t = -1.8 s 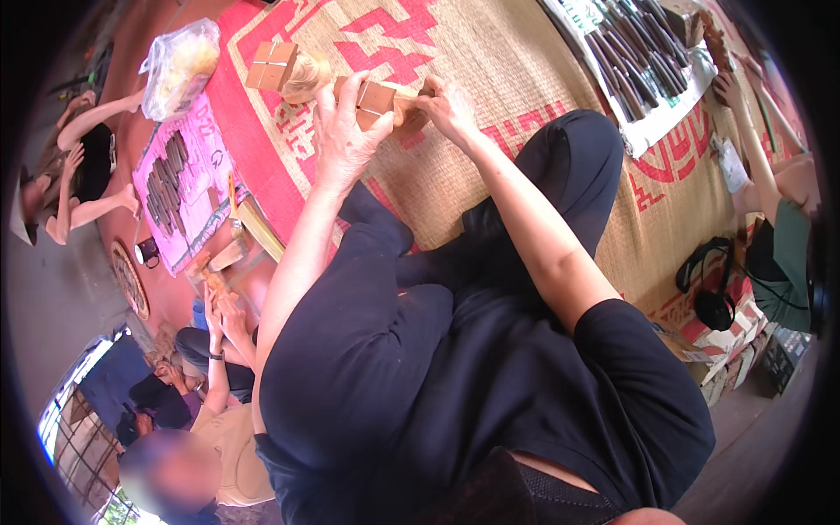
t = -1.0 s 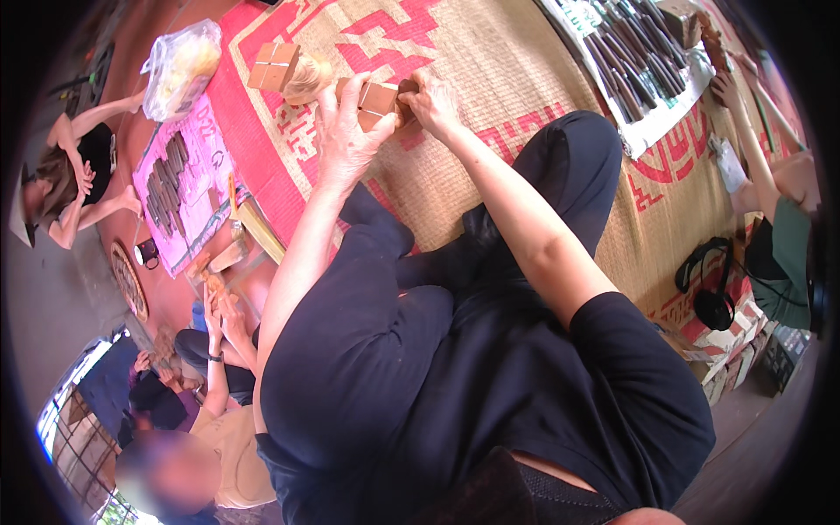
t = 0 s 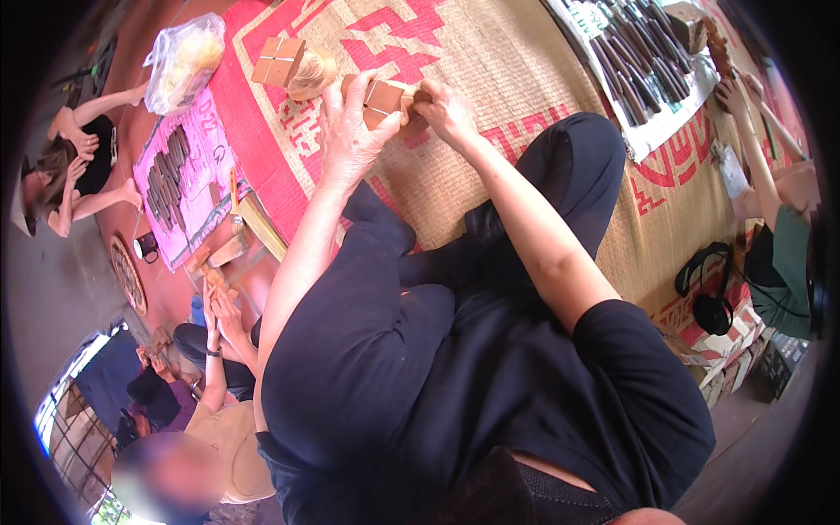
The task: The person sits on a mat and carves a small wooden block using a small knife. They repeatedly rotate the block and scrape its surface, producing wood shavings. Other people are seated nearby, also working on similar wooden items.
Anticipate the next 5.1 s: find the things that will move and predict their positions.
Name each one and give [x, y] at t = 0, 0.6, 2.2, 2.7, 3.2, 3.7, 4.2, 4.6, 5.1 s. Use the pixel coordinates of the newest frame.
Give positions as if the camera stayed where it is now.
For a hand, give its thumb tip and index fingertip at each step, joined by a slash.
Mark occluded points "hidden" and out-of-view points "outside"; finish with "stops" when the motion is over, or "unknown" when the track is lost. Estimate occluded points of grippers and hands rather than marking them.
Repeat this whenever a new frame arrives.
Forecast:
small dark scraping blade: [421, 100] [439, 105] [442, 110] [422, 103] [427, 104] [440, 98] [417, 92] [412, 87] [421, 87]
right hand: [417, 103]/[418, 98] [429, 110]/[432, 107] [427, 104]/[433, 103] [418, 104]/[426, 104] [420, 100]/[426, 101] [425, 93]/[430, 93] [409, 95]/[418, 94] [408, 86]/[414, 83] [410, 87]/[425, 92]

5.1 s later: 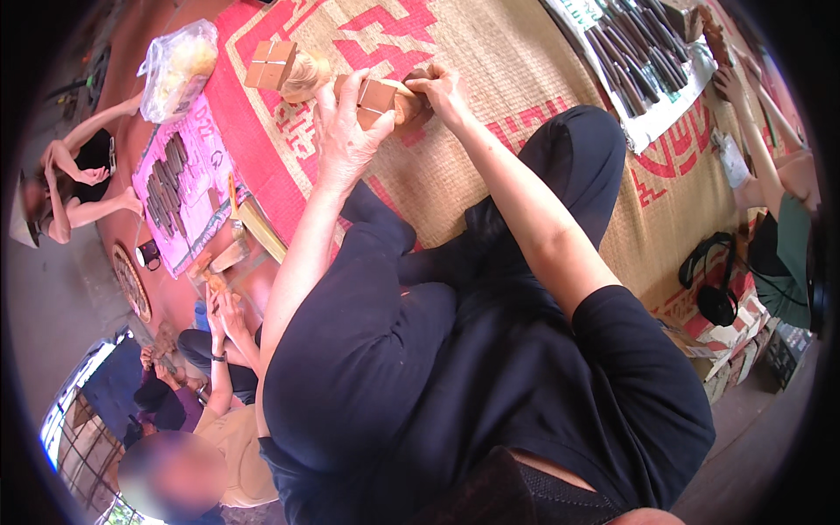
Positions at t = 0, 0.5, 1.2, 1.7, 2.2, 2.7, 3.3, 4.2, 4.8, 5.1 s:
wooden carving with square block top: [386, 102] [386, 99] [388, 114] [387, 113] [390, 118] [393, 119] [391, 119] [390, 113] [381, 124] [381, 124]
small dark scraping blade: [417, 84] [407, 88] hidden hidden hidden hidden hidden hidden [435, 106] [442, 106]
left hand: [396, 116]/[365, 72] [391, 111]/[359, 70] [397, 114]/[357, 70] [394, 112]/[359, 67] [396, 115]/[360, 70] [397, 114]/[360, 70] [396, 115]/[358, 71] [396, 114]/[359, 68] [341, 131]/[304, 94] [277, 232]/[267, 215]
right hand: [407, 84]/[422, 88] [393, 91]/[400, 89] [402, 83]/[410, 78] [403, 82]/[411, 77] [406, 84]/[414, 77] [408, 80]/[413, 72] [404, 86]/[411, 81] [406, 85]/[413, 81] [425, 91]/[427, 88] [426, 85]/[431, 86]

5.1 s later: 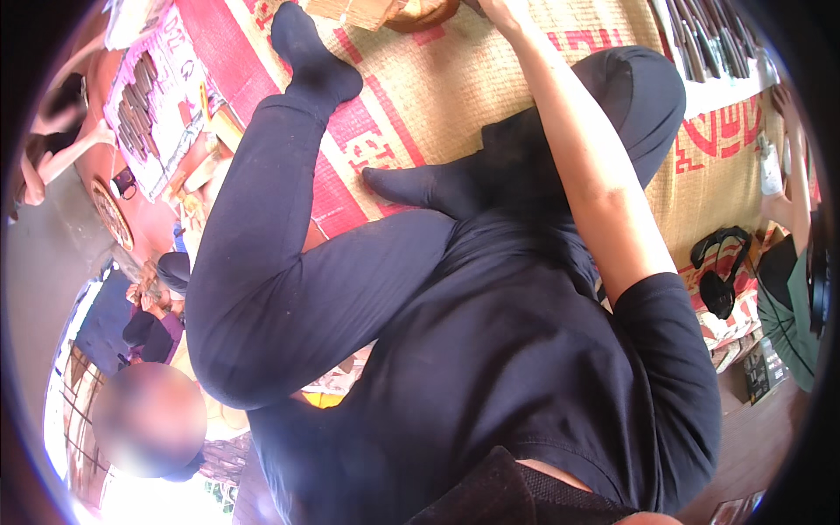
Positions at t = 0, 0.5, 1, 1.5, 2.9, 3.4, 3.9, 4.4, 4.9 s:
small dark scraping blade: [472, 5] [478, 4] [485, 9] [490, 10] [484, 7] [476, 4] [485, 6] [472, 3] [472, 1]
left hand: [255, 140]/[243, 121] [380, 64]/[372, 36] [378, 58]/[372, 30] [391, 48]/[389, 23] [440, 184]/[463, 182] [407, 198]/[421, 166] [395, 195]/[405, 159] [384, 153]/[383, 109] [320, 138]/[300, 100]

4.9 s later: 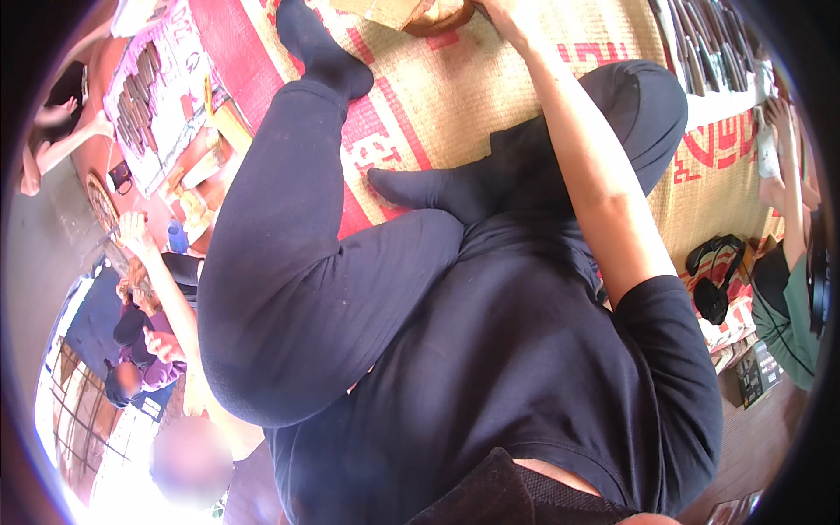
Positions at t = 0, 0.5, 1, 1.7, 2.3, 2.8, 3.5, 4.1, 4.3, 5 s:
wooden carving with square block top: [406, 12] outside stops
small dark scraping blade: [482, 9] outside outside outside outside outside outside outside outside outside
left hand: [328, 138]/[308, 99] [395, 15]/outside [419, 19]/outside stops

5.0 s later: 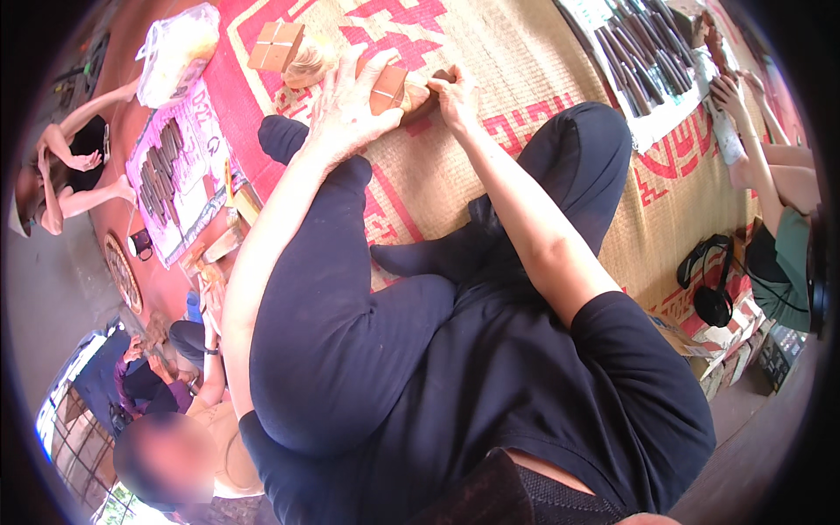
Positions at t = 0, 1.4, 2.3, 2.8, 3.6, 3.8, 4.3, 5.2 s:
wooden carving with square block top: [395, 92] [393, 93] [392, 97] [389, 92] [414, 86] [393, 94] [395, 89] [413, 82]
small dark scraping blade: [442, 80] [440, 81] [435, 97] [423, 98] [456, 90] [438, 105] [441, 106] [461, 100]
left hand: [395, 114]/[390, 53] [395, 114]/[390, 54] [392, 115]/[389, 55] [392, 111]/[389, 53] [423, 111]/[409, 45] [394, 124]/[410, 57] [412, 100]/[404, 48] [424, 104]/[429, 45]
right hand: [427, 81]/[436, 82] [427, 79]/[432, 79] [421, 103]/[428, 94] [414, 111]/[418, 96] [433, 104]/[438, 86] [434, 109]/[435, 100] [437, 110]/[433, 99] [451, 82]/[459, 84]

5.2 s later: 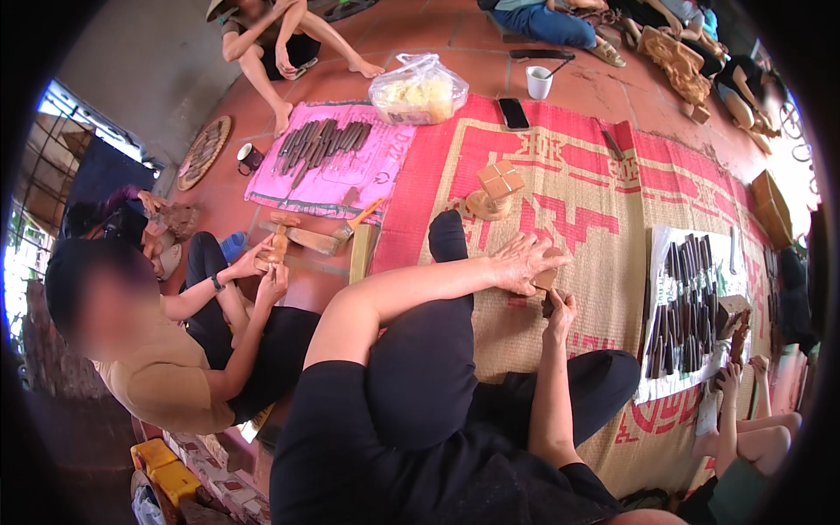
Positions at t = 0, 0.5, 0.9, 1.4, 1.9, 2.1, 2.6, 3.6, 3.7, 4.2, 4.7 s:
wooden carving with square block top: [542, 273] [543, 278] [540, 275] [535, 277] [531, 272] [528, 269] [527, 266] [530, 262] [530, 264] stops
left hand: [535, 290]/[569, 259] [543, 296]/[559, 254] [543, 291]/[559, 257] [540, 293]/[549, 256] [534, 282]/[541, 247] [531, 279]/[537, 242] [531, 278]/[537, 241] [539, 280]/[543, 240] [538, 281]/[545, 240] [536, 284]/[541, 246] [532, 283]/[540, 246]
right hand: [552, 288]/[556, 293] [550, 293]/[556, 296] [547, 292]/[554, 294] [537, 292]/[542, 296] [533, 290]/[537, 294] [531, 292]/[537, 292] [532, 294]/[537, 294] [546, 294]/[551, 298] stops

